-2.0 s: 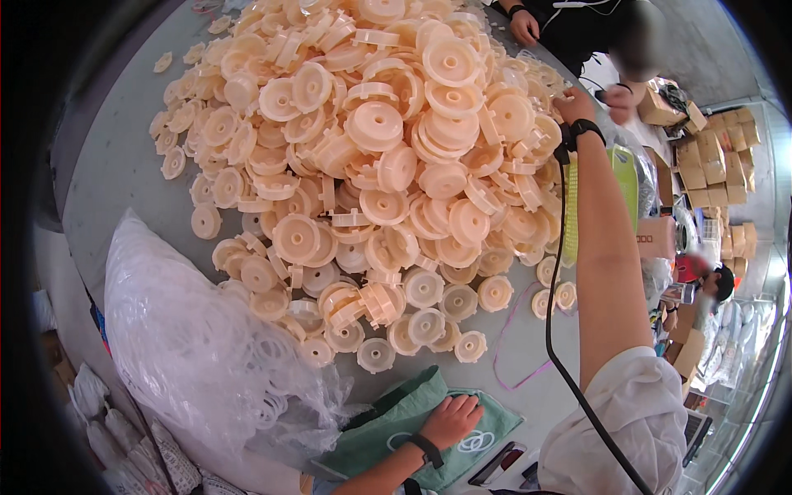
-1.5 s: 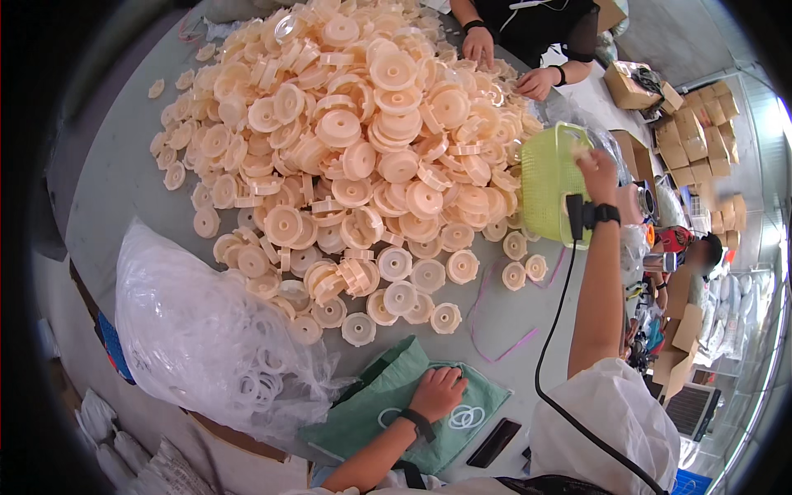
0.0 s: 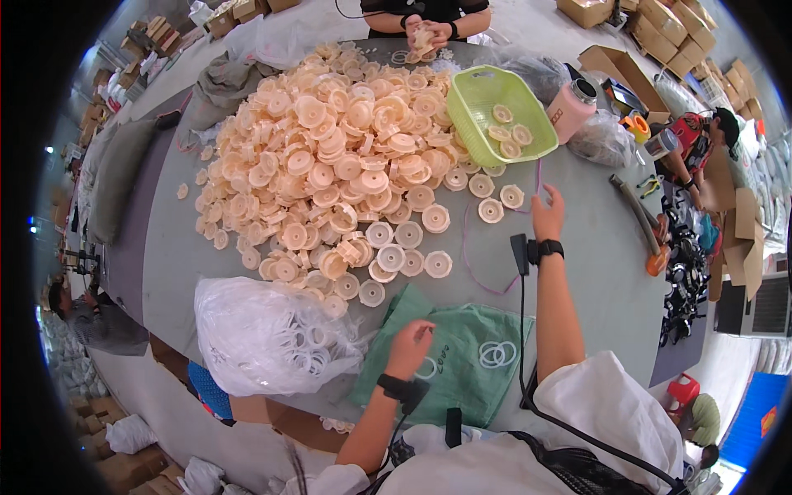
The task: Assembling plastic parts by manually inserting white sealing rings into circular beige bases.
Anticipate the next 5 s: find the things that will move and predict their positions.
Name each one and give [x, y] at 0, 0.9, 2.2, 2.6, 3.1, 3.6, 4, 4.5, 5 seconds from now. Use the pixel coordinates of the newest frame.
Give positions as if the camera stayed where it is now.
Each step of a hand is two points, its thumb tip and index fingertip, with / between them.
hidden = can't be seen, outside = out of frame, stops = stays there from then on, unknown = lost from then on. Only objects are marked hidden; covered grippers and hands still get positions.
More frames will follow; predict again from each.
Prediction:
green plastic basket: [500, 115] [500, 115] [532, 179] [512, 275] [475, 339] [472, 332] [462, 348] [427, 354] [366, 365]
left hand: [429, 332]/[432, 326] [396, 392]/[389, 382] [406, 361]/[413, 368] [406, 358]/[412, 365] [401, 358]/[410, 359] [389, 378]/[398, 362] [380, 385]/[393, 355] [372, 394]/[363, 374] [315, 422]/[310, 404]
right hand: [532, 197]/[545, 183] [474, 351]/[475, 338] [545, 242]/[545, 228] [538, 331]/[536, 312] [518, 382]/[517, 363] [518, 381]/[518, 362] [508, 389]/[508, 369] [519, 350]/[517, 338] [474, 303]/[481, 281]

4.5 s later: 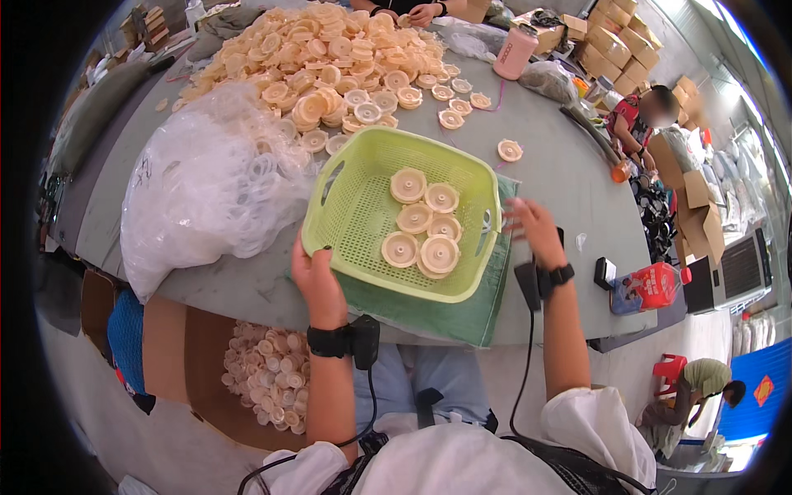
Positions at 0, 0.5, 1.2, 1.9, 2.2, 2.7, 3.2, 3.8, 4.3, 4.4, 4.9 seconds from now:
green plastic basket: [403, 213] [324, 227] [314, 238] [313, 237] [313, 236] [317, 241] [321, 241] [321, 235] [313, 229] [309, 227] [306, 217]
round beige base: [510, 150] [510, 150] [510, 150] [506, 151] [451, 167] [405, 245] stops
round beige base: hidden [455, 179] [428, 124] [486, 135] [486, 135] hidden hidden hidden hidden hidden hidden
round beige base: [450, 119] [450, 119] [450, 119] [450, 119] [450, 119] [457, 134] [432, 142] [432, 142] [432, 142] [432, 142] hidden
round beige base: [460, 106] [460, 106] [460, 106] [460, 106] [460, 106] [460, 106] [466, 108] [414, 127] hidden hidden hidden
round beige base: hidden hidden hidden hidden hidden hidden hidden [430, 103] [446, 110] [448, 117] [458, 145]
left hand: [328, 247]/[319, 219] [231, 289]/[232, 269] [231, 295]/[231, 271] [237, 297]/[234, 275] [239, 299]/[234, 276] [240, 306]/[230, 283] [241, 312]/[229, 288] [243, 308]/[232, 287] [243, 311]/[232, 287] [243, 307]/[234, 285] [231, 306]/[220, 278]
right hand: [514, 205]/[507, 208] [450, 187]/[455, 168] [431, 119]/[429, 115] [502, 159]/[505, 148] [460, 187]/[457, 165] [464, 143]/[473, 133] [464, 119]/[468, 105] [422, 137]/[421, 125] [446, 120]/[447, 114] [451, 125]/[452, 120] [456, 174]/[452, 156]

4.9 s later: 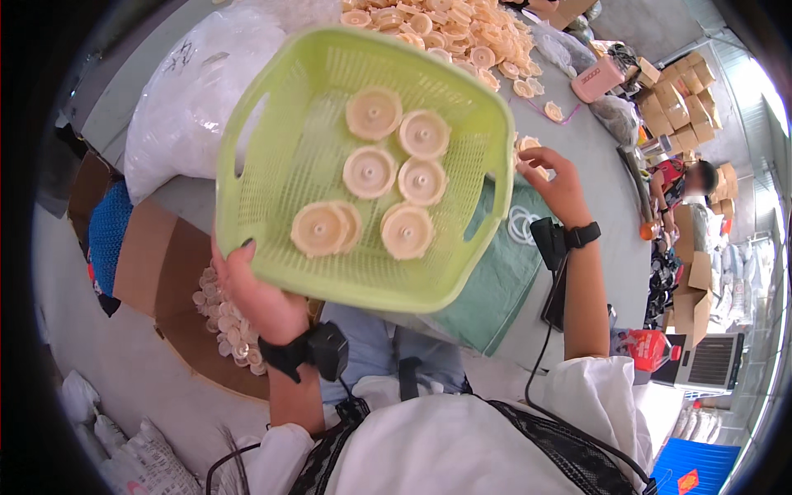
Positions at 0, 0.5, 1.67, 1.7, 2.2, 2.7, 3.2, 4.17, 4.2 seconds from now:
green plastic basket: [365, 167] [493, 129] [542, 105] [546, 103] [600, 124] [583, 86] [553, 47] [546, 46] [546, 46]
round beige base: [528, 148] hidden hidden hidden [503, 127] stops
left hand: [242, 243]/[237, 205] [396, 126]/[375, 92] [433, 84]/[436, 81] [439, 85]/[441, 81] [467, 306]/[476, 235] [457, 299]/[458, 259] [451, 307]/[453, 276] [453, 298]/[452, 273] [445, 301]/[442, 276]
right hand: [519, 176]/[520, 157] [540, 188]/[541, 160] [579, 170]/[586, 163] [586, 167]/[593, 160] [622, 177]/[617, 169] [608, 135]/[599, 137] [568, 79]/[563, 77] [578, 94]/[575, 96] [560, 94]/[555, 98]

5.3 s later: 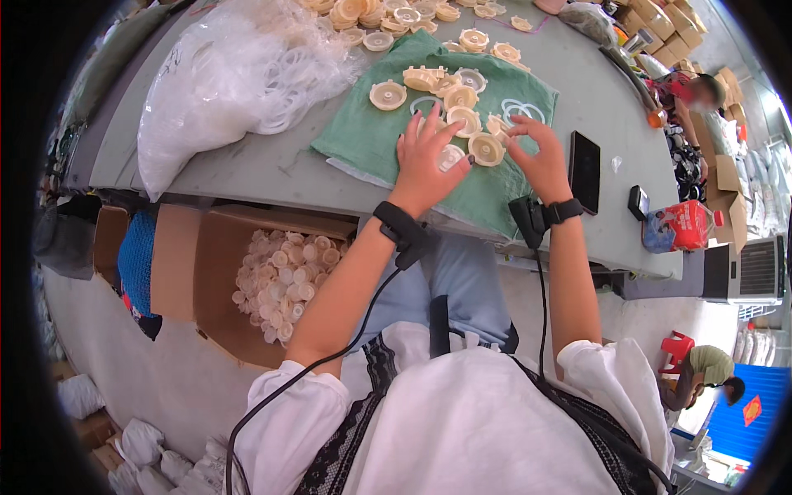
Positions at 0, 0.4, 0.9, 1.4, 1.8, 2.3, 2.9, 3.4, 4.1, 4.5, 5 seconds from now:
round beige base: [486, 148] [481, 181] [479, 183] [479, 183] [478, 179] [481, 195] stops
round beige base: [497, 127] [487, 153] stops
white sealing ring: [520, 115] [520, 115] [520, 115] [519, 115] [523, 110] [519, 166] [503, 186] [485, 195] [481, 193] stops
left hand: [466, 166]/[463, 128] [397, 130]/[405, 115] [407, 163]/[410, 149] [474, 193]/[480, 157] [471, 191]/[474, 180] [494, 191]/[488, 160] [483, 199]/[481, 190] [469, 206]/[463, 192] [461, 198]/[462, 183] [456, 192]/[459, 174] [457, 182]/[454, 179]
right hand: [507, 144]/[512, 135] [490, 198]/[494, 183] [511, 138]/[514, 126] [513, 121]/[515, 119] [518, 116]/[519, 110] [525, 154]/[510, 152] [516, 194]/[509, 188] [495, 210]/[497, 187] [501, 197]/[499, 194] [499, 192]/[497, 184] [498, 182]/[497, 173]

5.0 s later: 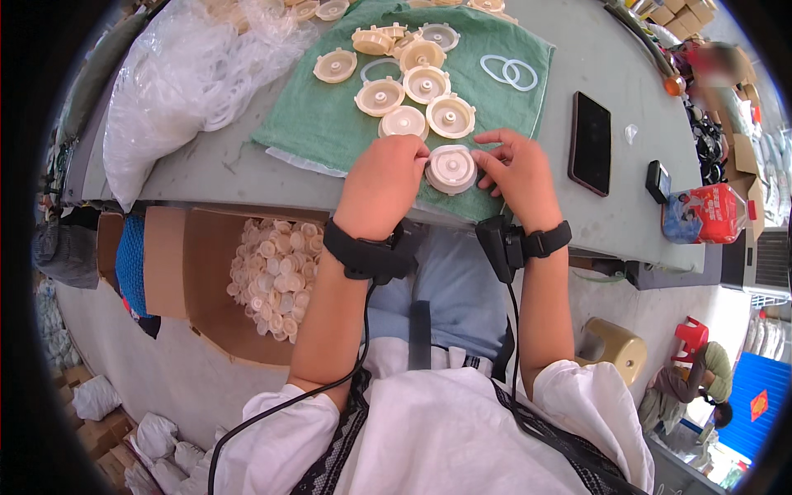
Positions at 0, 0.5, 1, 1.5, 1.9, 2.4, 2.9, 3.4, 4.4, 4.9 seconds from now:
round beige base: [450, 170] [450, 170] [450, 170] [439, 167] [411, 160] [409, 161] [347, 171] [263, 280] hidden hidden
round beige base: [450, 116] [450, 116] [450, 116] [450, 116] [450, 116] [450, 116] [450, 116] [450, 116] [444, 158] [436, 160]
white sealing ring: [450, 165] [450, 164] [453, 167] [440, 164] [415, 159] [412, 160] [350, 170] [264, 280] hidden hidden
white sealing ring: [520, 75] [520, 75] [520, 75] [520, 75] [516, 74] [523, 76] [512, 57] [481, 64] [483, 65] [446, 148]
left hand: [422, 159]/[420, 156] [428, 144]/[416, 148] [430, 150]/[422, 151] [453, 190]/[432, 147] [422, 191]/[403, 140] [422, 188]/[400, 140] [361, 199]/[336, 150] [270, 285]/[245, 260] [433, 142]/[435, 146] [416, 138]/[419, 135]
right hand: [477, 157]/[477, 146] [469, 151]/[478, 149] [467, 152]/[479, 155] [504, 81]/[506, 80] [506, 65]/[506, 62] [512, 85]/[521, 80] [524, 52]/[523, 53] [502, 54]/[496, 55] [505, 51]/[492, 56] [466, 131]/[460, 130]

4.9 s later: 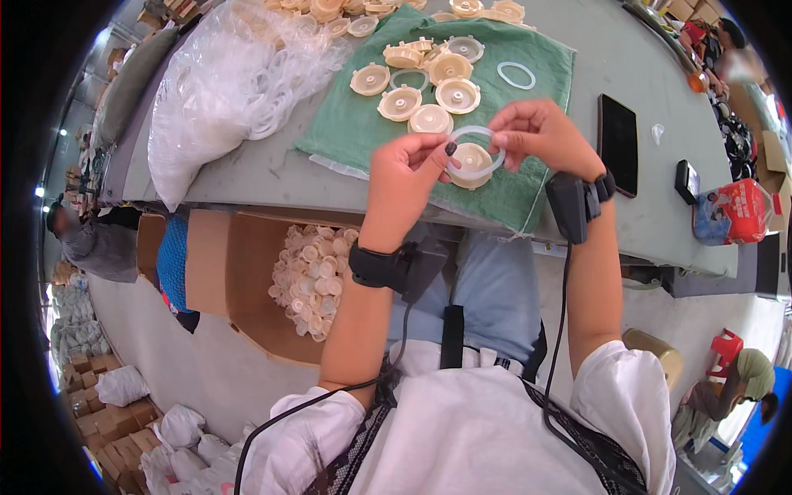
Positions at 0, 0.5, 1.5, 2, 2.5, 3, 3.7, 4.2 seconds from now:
round beige base: [457, 95] [457, 95] [457, 95] [459, 95] [484, 124] stops
white sealing ring: [516, 75] [516, 75] [516, 75] [516, 75] [516, 75] [510, 64] [486, 116] [486, 116]
left hand: [447, 144]/[451, 142] [450, 165]/[446, 158] [445, 147]/[445, 140] [432, 139]/[420, 112] [439, 143]/[422, 133] [430, 132]/[418, 124] [462, 126]/[464, 118] [461, 112]/[461, 107]
right hand: [494, 136]/[489, 136] [499, 163]/[499, 158] [486, 145]/[491, 144] [476, 116]/[477, 98] [504, 107]/[505, 105] [525, 68]/[522, 65] [503, 114]/[503, 112] [498, 105]/[499, 105]

